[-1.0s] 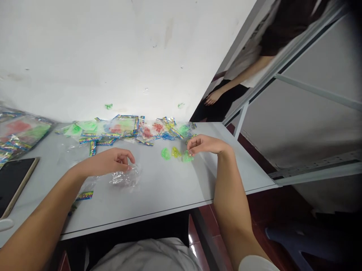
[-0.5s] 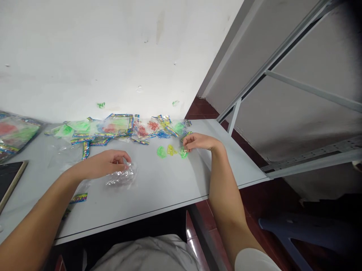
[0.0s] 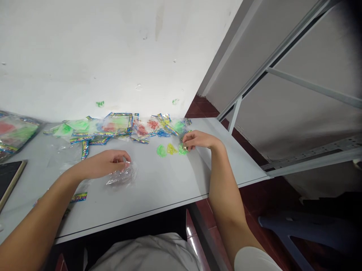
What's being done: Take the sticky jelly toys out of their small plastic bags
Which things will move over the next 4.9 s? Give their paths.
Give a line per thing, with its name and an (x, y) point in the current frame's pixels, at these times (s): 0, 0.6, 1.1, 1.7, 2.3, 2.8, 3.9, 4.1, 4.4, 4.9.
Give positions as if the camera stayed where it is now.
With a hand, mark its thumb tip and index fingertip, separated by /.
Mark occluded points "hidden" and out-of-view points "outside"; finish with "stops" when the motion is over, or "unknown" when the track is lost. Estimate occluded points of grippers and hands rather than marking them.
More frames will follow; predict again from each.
red jelly toy: (142, 129) (142, 129) (142, 129) (142, 129) (143, 127) (122, 132) (125, 147) (126, 148) (128, 149) (120, 149)
small plastic bag with blue printed header: (140, 132) (140, 132) (140, 132) (140, 132) (140, 130) (122, 137) (119, 154) (120, 155) (122, 155) (112, 154)
left hand: (131, 165)/(130, 165) (131, 164)/(131, 164) (131, 163)/(130, 163) (129, 155)/(126, 157) (121, 140)/(120, 146) (119, 133)/(121, 136) (128, 141)/(131, 141) (129, 143)/(132, 142) (130, 143)/(133, 143) (129, 139)/(127, 137)
right hand: (185, 147)/(185, 146) (187, 145)/(187, 145) (186, 144)/(186, 143) (173, 132)/(171, 134) (142, 137)/(140, 136) (131, 146)/(137, 147) (137, 142)/(133, 142) (137, 141)/(134, 142) (141, 137)/(140, 140) (129, 152)/(129, 146)

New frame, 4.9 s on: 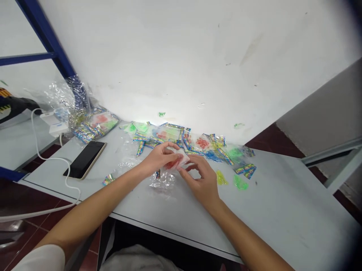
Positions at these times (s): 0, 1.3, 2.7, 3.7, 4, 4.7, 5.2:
red jelly toy: (173, 161) (184, 165) (178, 162) (186, 170) (193, 163) (187, 164) (186, 162)
small plastic bag with blue printed header: (167, 164) (178, 168) (174, 165) (119, 175) stops
left hand: (184, 155)/(180, 151) (189, 164)/(191, 165) (181, 151)/(181, 153) (174, 163)/(175, 156) (203, 163)/(202, 162) (183, 146)/(186, 150) (185, 151)/(187, 153)
right hand: (180, 167)/(182, 161) (193, 159)/(188, 160) (189, 160)/(186, 161) (192, 160)/(192, 163) (196, 157)/(194, 159) (195, 157)/(193, 159) (196, 157)/(195, 155)

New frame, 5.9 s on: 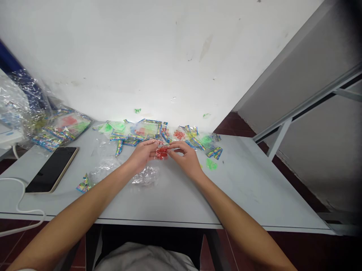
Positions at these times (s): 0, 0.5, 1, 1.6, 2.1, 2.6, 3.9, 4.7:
red jelly toy: (161, 152) (160, 154) (160, 154) (159, 154) (160, 153) (155, 154) (178, 169) (177, 162)
clear inner plastic wrapper: (160, 150) (159, 151) (159, 151) (158, 151) (158, 151) (153, 149) (149, 170) (150, 169)
left hand: (161, 141)/(164, 143) (160, 142)/(162, 144) (160, 142)/(163, 145) (163, 142)/(164, 145) (160, 142)/(162, 145) (152, 136)/(155, 137) (147, 170)/(149, 169) (148, 171)/(153, 164)
right hand: (169, 150)/(167, 149) (168, 153)/(166, 152) (169, 150)/(167, 149) (167, 151)/(165, 151) (168, 151)/(165, 151) (163, 159)/(158, 158) (180, 166)/(176, 168) (178, 157)/(177, 155)

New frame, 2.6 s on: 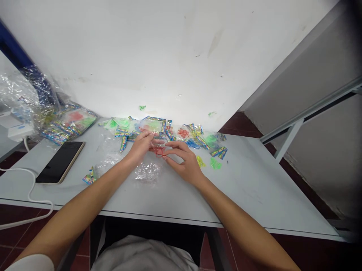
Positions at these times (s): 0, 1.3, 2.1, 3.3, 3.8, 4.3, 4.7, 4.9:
red jelly toy: (159, 151) (179, 166) (180, 160) stops
clear inner plastic wrapper: (158, 145) (153, 166) (153, 165) (148, 171) (148, 171) hidden hidden hidden
small plastic bag with colorful printed header: hidden hidden hidden (174, 142) (169, 139) (156, 159) (157, 165) (156, 164)
green jelly toy in clear wrapper: hidden hidden hidden (171, 140) (166, 134) (161, 151) (161, 156) (161, 156)
left hand: (157, 133)/(159, 134) (150, 166)/(153, 166) (152, 167)/(157, 161) (165, 141)/(164, 143) (156, 131)/(153, 130) (164, 146)/(162, 144) (167, 150)/(166, 149) (167, 148)/(165, 151)
right hand: (166, 156)/(162, 155) (183, 164)/(180, 166) (181, 155)/(180, 153) (187, 136)/(185, 139) (170, 148)/(172, 154) (163, 160)/(160, 155) (169, 152)/(166, 147) (169, 152)/(164, 149)

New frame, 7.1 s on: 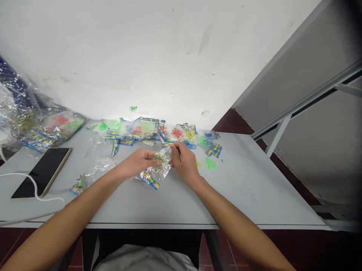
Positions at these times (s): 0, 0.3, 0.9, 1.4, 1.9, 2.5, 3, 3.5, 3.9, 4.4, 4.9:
small plastic bag with colorful printed header: (156, 169) (154, 168) (148, 165) (144, 163) (148, 164) (140, 167) (97, 163) (72, 180) (91, 179) (88, 173) (88, 173)
green jelly toy in clear wrapper: (162, 160) (161, 159) (158, 156) (156, 157) (160, 155) (173, 142) (172, 142) (164, 149) (162, 150) (167, 147) (157, 152)
left hand: (166, 162)/(163, 166) (164, 161)/(161, 166) (159, 153)/(152, 158) (157, 154)/(152, 158) (157, 152)/(155, 156) (145, 159)/(148, 155) (110, 144)/(110, 138) (75, 160)/(74, 152) (96, 167)/(85, 150) (163, 139)/(158, 142) (160, 141)/(157, 150)
right hand: (172, 146)/(171, 151) (172, 147)/(170, 151) (171, 153)/(166, 156) (164, 157)/(163, 159) (167, 151)/(168, 154) (182, 139)/(183, 142) (179, 141)/(179, 143) (172, 146)/(172, 148) (171, 148)/(170, 150) (174, 146)/(172, 147) (160, 160)/(159, 160)

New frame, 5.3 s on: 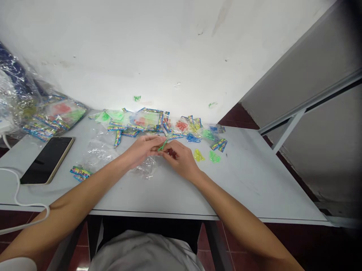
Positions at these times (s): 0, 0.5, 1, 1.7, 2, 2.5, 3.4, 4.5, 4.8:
green jelly toy in clear wrapper: (162, 146) (164, 143) (162, 141) (161, 138) (160, 143) (161, 150) (161, 156) (159, 155) (159, 153)
left hand: (166, 136)/(168, 142) (166, 142)/(167, 145) (161, 141)/(164, 139) (159, 139)/(163, 137) (159, 135)/(163, 138) (166, 141)/(169, 145) (166, 147)/(166, 151) (169, 141)/(169, 152) (167, 139)/(167, 149)
right hand: (164, 153)/(164, 155) (163, 150)/(166, 155) (169, 144)/(167, 150) (172, 142)/(175, 135) (174, 143)/(172, 136) (172, 143)/(167, 140) (166, 147)/(163, 144) (165, 149)/(162, 145) (165, 150)/(162, 149)

